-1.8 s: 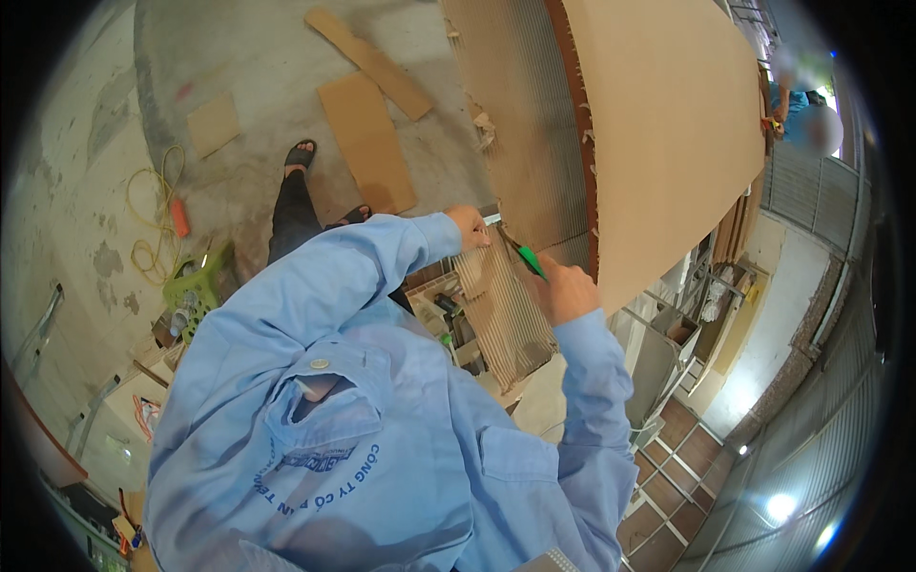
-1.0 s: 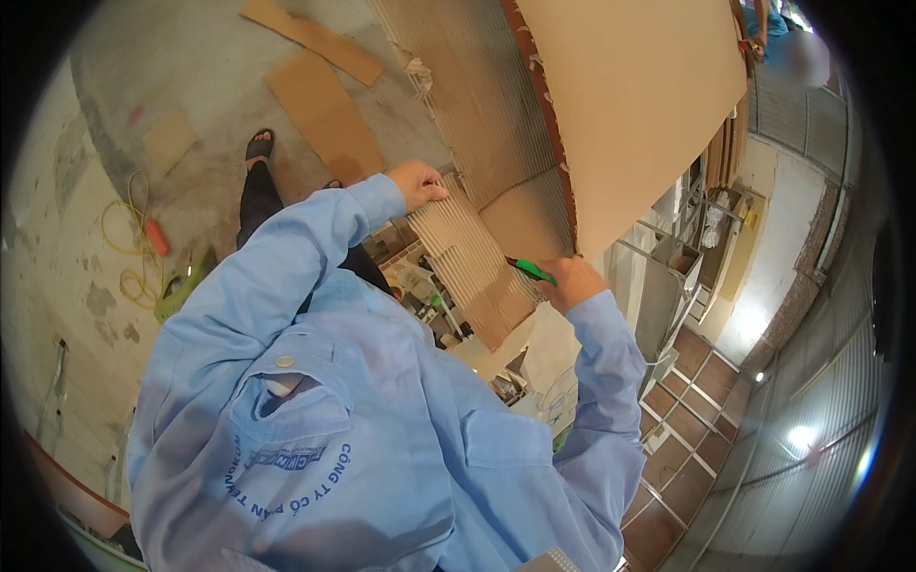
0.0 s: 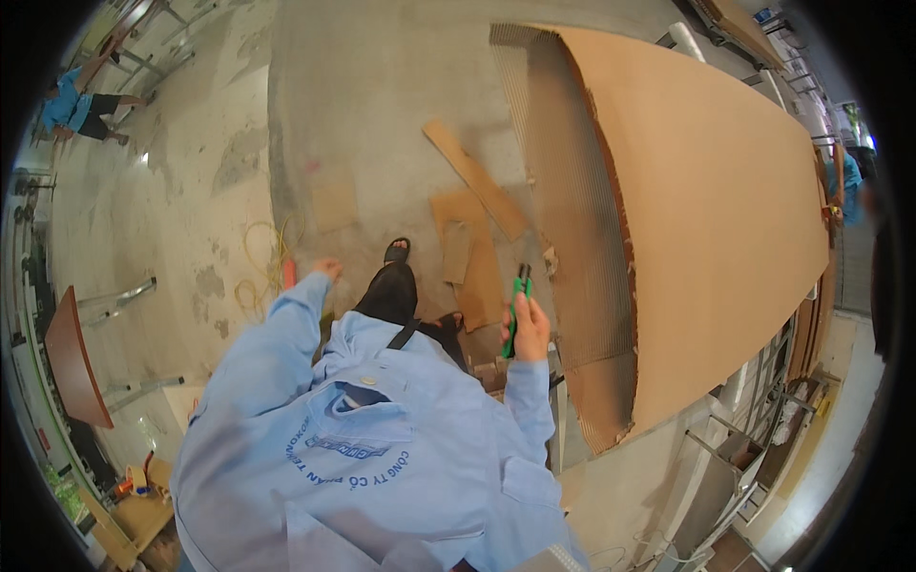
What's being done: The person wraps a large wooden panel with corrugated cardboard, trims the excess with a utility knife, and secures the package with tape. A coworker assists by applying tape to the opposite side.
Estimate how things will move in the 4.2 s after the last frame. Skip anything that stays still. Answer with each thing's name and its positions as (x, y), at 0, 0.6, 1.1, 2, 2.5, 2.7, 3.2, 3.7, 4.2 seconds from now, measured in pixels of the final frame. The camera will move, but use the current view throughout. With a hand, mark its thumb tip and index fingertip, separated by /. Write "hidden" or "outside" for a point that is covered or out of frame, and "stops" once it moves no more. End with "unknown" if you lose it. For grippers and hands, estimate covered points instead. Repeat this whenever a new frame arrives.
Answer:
green utility knife: (517, 307) (442, 107) hidden hidden hidden hidden hidden (263, 283) (332, 424)
left hand: (340, 265)/(340, 266) (291, 211)/(292, 215) (338, 61)/(337, 65) outside (501, 31)/(501, 35) (504, 35)/(505, 42) (382, 118)/(381, 130) (465, 327)/(464, 327) (449, 401)/(455, 397)
right hand: (521, 300)/(511, 300) (440, 124)/(445, 102) (427, 197)/(435, 206) (377, 89)/(372, 100) (389, 63)/(387, 69) (380, 61)/(375, 66) (320, 87)/(318, 94) (259, 292)/(273, 297) (334, 419)/(337, 433)

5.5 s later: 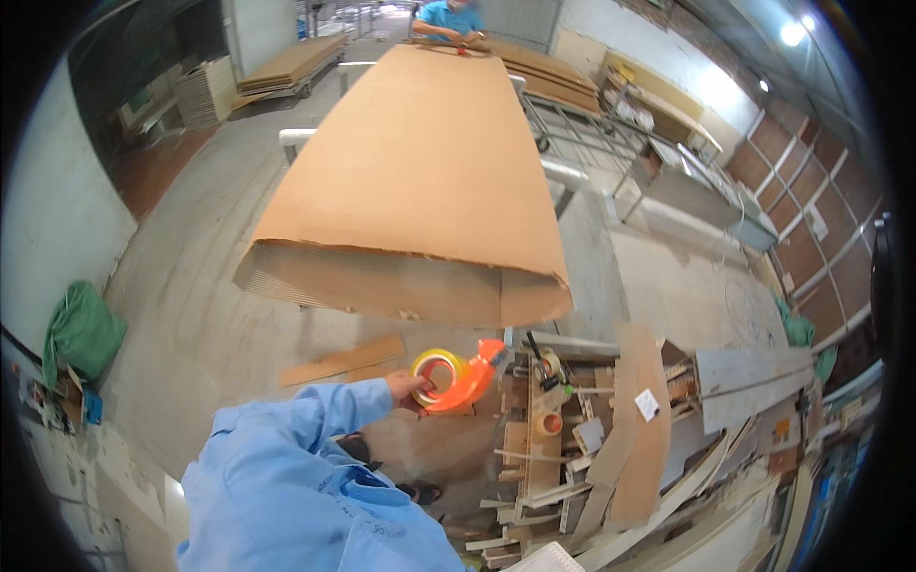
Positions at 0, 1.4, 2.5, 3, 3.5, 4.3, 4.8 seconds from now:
orange tape dispenser with yellow tape roll: (454, 379) (194, 184) (302, 66) (334, 51) (357, 48) (386, 37) (394, 41)
left hand: (429, 384)/(433, 388) (188, 200)/(190, 200) (296, 73)/(300, 75) (329, 56)/(338, 59) (359, 47)/(361, 50) (400, 38)/(397, 42) (414, 37)/(411, 41)
right hand: (455, 489)/(462, 469) (256, 288)/(260, 287) (281, 170)/(289, 175) (330, 53)/(339, 54) (351, 50)/(359, 50) (379, 38)/(387, 39) (389, 37)/(398, 44)

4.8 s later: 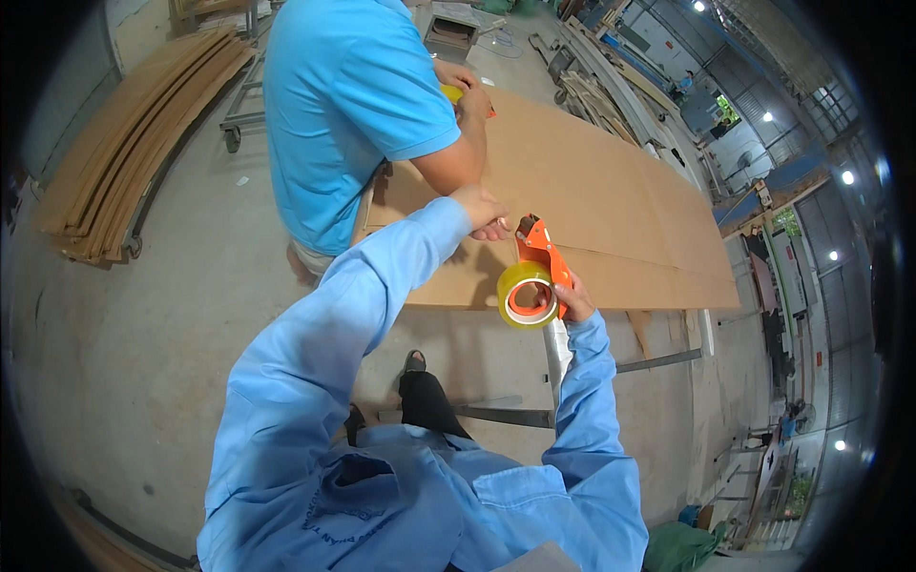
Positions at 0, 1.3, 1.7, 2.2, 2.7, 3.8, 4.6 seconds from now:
orange tape dispenser with yellow tape roll: (534, 279) (573, 222) (594, 234) (533, 210) (557, 156) (520, 184) (520, 184)
left hand: (505, 210)/(504, 227) (587, 180)/(580, 186) (569, 243)/(590, 231) (514, 159)/(510, 159) (596, 173)/(589, 157) (332, 306)/(313, 279) (352, 263)/(341, 240)
right hand: (556, 288)/(540, 265) (546, 234)/(592, 225) (575, 245)/(602, 226) (536, 233)/(552, 204) (528, 208)/(543, 193) (548, 187)/(560, 184) (432, 243)/(450, 215)

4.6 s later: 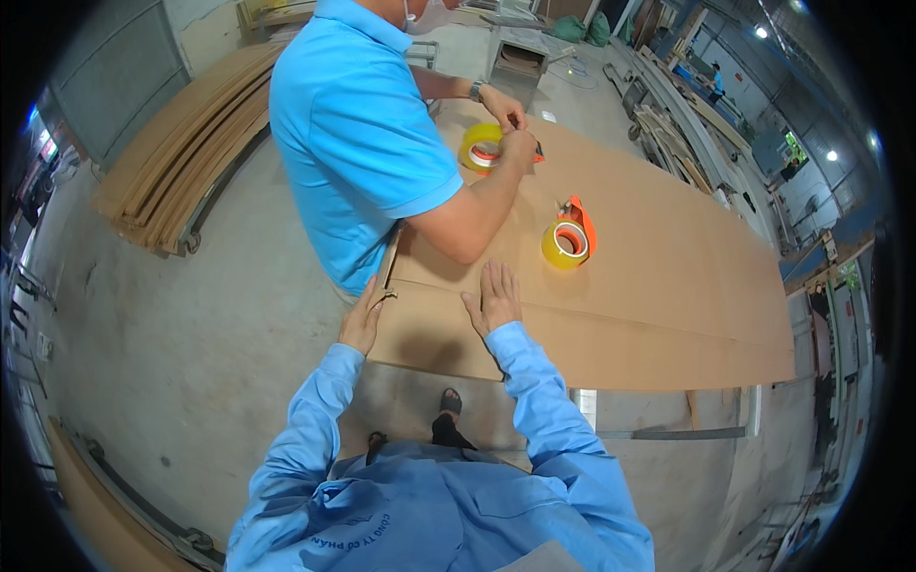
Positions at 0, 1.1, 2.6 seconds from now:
left hand: (379, 308)/(371, 282) (378, 315)/(384, 294) (394, 319)/(377, 318)
right hand: (466, 296)/(489, 267) (424, 302)/(400, 280) (426, 292)/(420, 273)

